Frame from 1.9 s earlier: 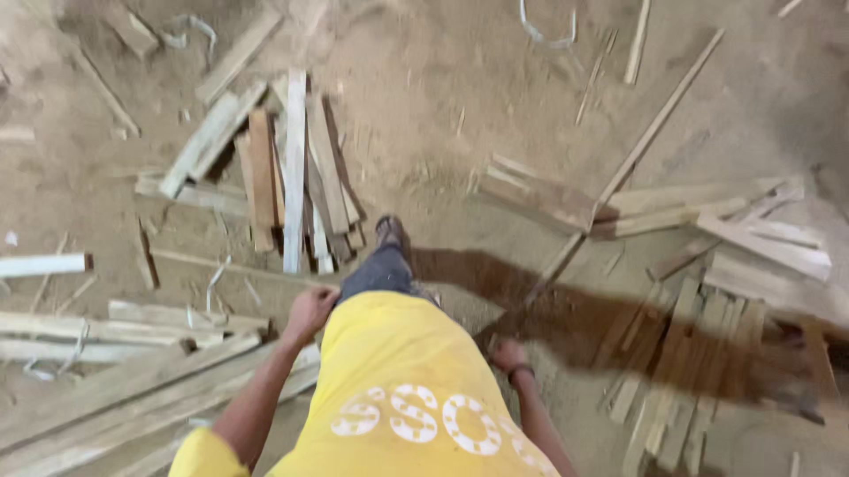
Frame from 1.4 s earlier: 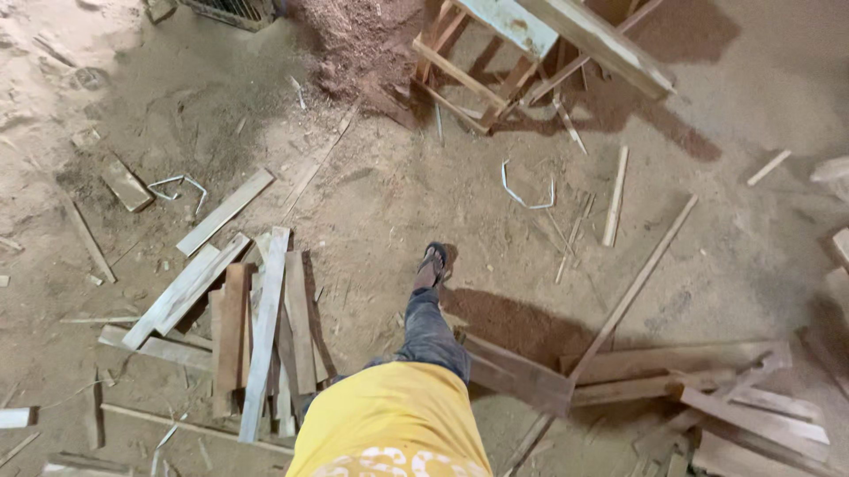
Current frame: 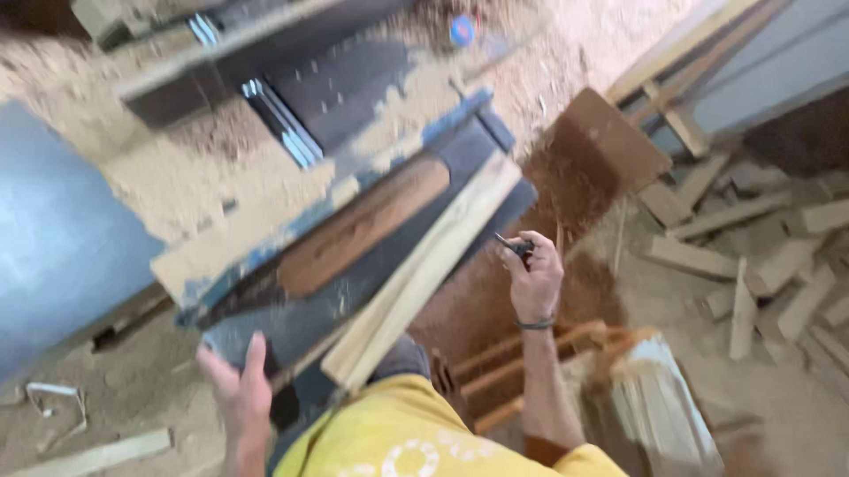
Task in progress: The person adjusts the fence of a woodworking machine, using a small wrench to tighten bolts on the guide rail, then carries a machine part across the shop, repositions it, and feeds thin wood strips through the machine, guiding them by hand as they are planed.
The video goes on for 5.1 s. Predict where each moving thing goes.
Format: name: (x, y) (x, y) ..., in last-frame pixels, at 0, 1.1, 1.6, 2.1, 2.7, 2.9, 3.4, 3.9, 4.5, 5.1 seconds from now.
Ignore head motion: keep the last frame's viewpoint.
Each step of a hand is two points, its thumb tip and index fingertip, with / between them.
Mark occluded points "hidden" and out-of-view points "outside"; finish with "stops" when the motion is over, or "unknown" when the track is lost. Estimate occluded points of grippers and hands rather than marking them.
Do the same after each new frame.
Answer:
blue metal machine fence: (342, 196) (342, 196) (333, 235) (339, 230) stops
black T-handle bolt: (516, 245) (492, 133) (465, 179) (467, 182) (470, 178) (466, 181) (460, 193) (459, 190) (451, 195) (466, 166)
right hand: (508, 248)/(523, 229) (498, 149)/(489, 128) (474, 194)/(459, 171) (476, 197)/(459, 172) (481, 190)/(460, 167) (476, 189)/(457, 172) (451, 180)/(464, 194) (473, 198)/(459, 180) (454, 213)/(449, 219) (466, 167)/(461, 159)

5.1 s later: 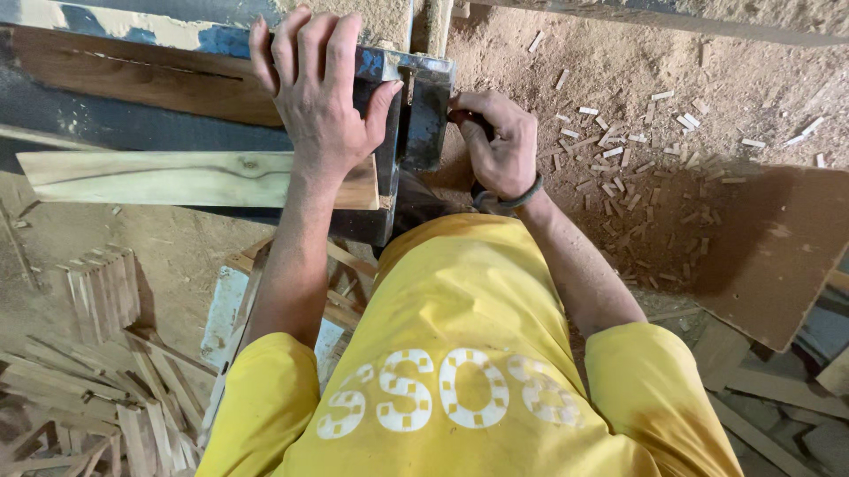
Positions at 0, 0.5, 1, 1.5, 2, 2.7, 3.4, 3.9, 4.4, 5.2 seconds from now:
blue metal machine fence: (219, 40) (223, 40) (224, 38) (230, 33) (244, 35) (258, 34) (260, 34) (263, 28) (267, 26) (397, 40)
black T-handle bolt: (459, 114) (471, 121) (472, 119) (474, 117) (483, 122) (550, 101) (552, 140) (577, 189) (578, 205) (603, 168)
left hand: (397, 79)/(354, 14) (400, 78)/(357, 17) (400, 79)/(357, 14) (406, 74)/(365, 10) (411, 79)/(369, 15) (409, 79)/(373, 19) (407, 79)/(375, 9) (408, 75)/(374, 8) (412, 69)/(377, 1) (420, 76)/(376, 6)
right hand: (463, 115)/(457, 100) (464, 147)/(445, 165) (462, 144)/(468, 120) (487, 101)/(464, 118) (478, 139)/(496, 119) (563, 77)/(554, 90) (561, 153)/(555, 135) (567, 200)/(584, 184) (567, 217)/(588, 197) (622, 171)/(609, 144)

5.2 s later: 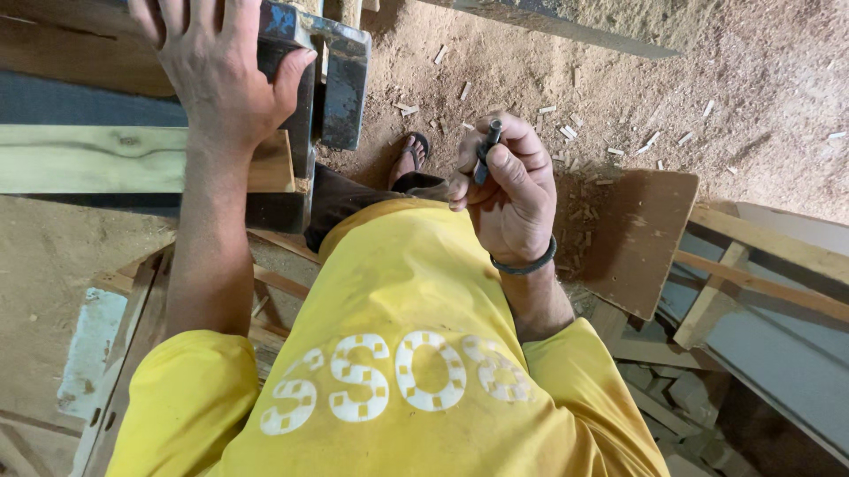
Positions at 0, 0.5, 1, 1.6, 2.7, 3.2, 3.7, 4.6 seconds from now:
blue metal machine fence: (279, 24) (282, 25) outside outside outside outside outside outside
black T-handle bolt: (487, 150) (473, 142) (438, 141) (400, 29) hidden hidden hidden hidden
left hand: (301, 54)/outside (302, 50)/outside (316, 32)/outside (262, 19)/outside outside outside outside outside
right hand: (503, 152)/(490, 127) (493, 141)/(480, 136) (452, 121)/(439, 124) (377, 9)/(379, 25) unknown

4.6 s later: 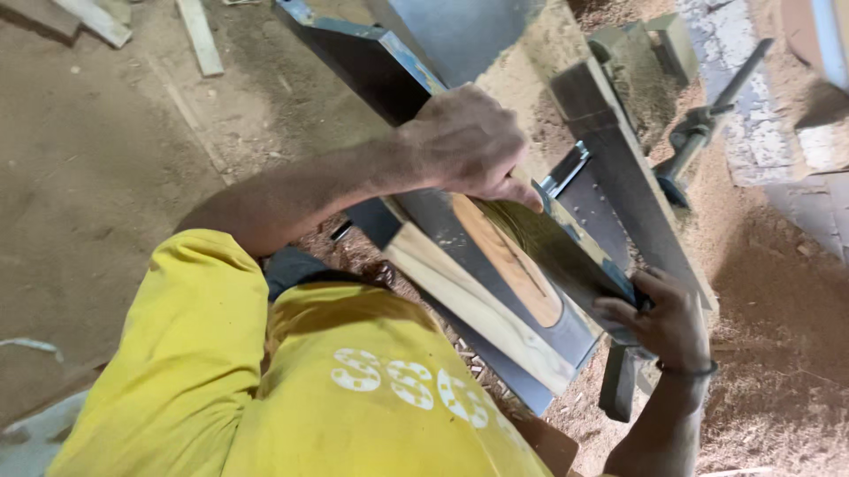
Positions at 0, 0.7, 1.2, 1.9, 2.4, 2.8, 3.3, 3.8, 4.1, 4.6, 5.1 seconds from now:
blue metal machine fence: (497, 179) (192, 204) (136, 255) outside outside outside outside hidden hidden hidden hidden
black T-handle bolt: hidden (316, 126) (212, 149) hidden hidden hidden hidden hidden hidden hidden hidden
left hand: (529, 213)/(471, 166) (145, 250)/(111, 206) (98, 306)/(88, 273) outside outside outside outside unknown
right hand: (595, 302)/(621, 291) (318, 156)/(334, 146) (216, 166)/(234, 159) outside outside outside outside outside unknown

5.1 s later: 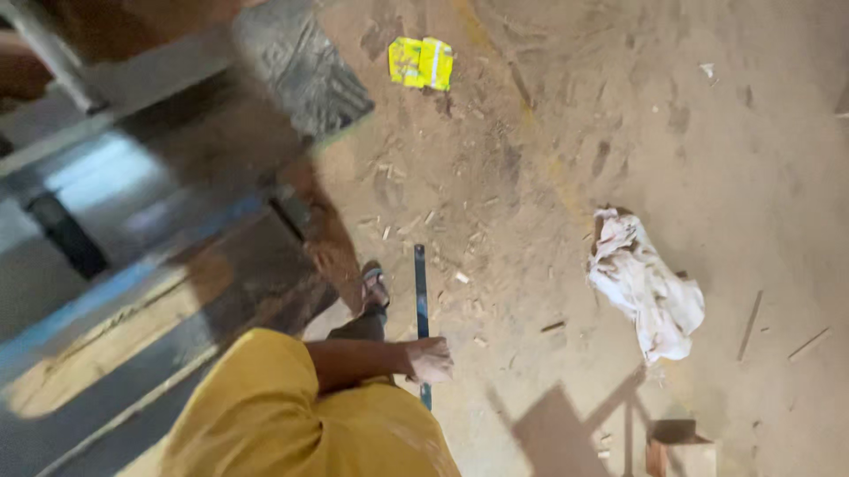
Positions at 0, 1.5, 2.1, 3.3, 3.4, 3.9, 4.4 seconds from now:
blue metal machine fence: (423, 338) (436, 76) outside outside outside outside outside
left hand: (415, 370)/(419, 368) (368, 58)/(362, 63) outside outside outside outside outside
right hand: (425, 406)/(434, 405) (481, 112)/(487, 111) outside outside outside outside outside

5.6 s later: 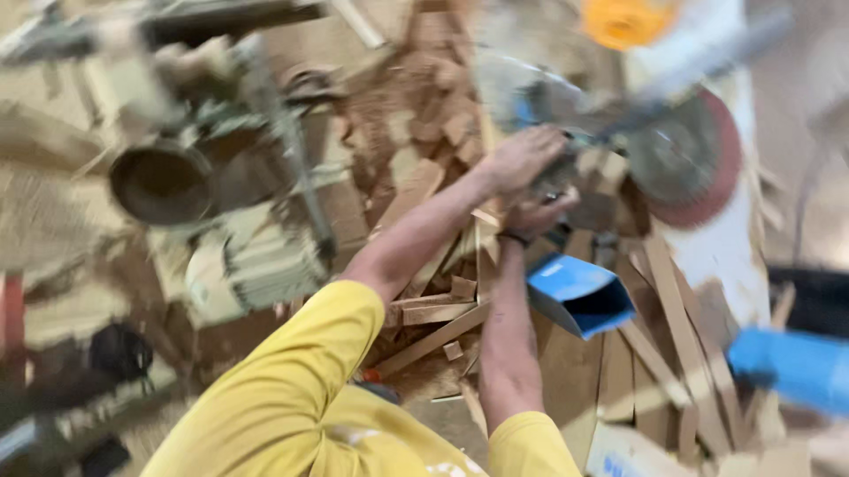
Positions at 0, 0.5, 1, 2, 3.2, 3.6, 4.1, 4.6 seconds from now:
blue metal machine fence: (643, 109) (621, 116) (621, 116) hidden hidden hidden hidden hidden
black T-handle bolt: (550, 196) (430, 213) (282, 167) hidden hidden hidden hidden hidden
left hand: (544, 163)/(562, 135) (345, 351)/(346, 346) (272, 406)/(268, 403) (254, 447)/(252, 443) outside outside outside outside
right hand: (530, 178)/(562, 184) (428, 208)/(435, 196) (272, 178)/(281, 163) (325, 419)/(328, 400) outside outside outside outside

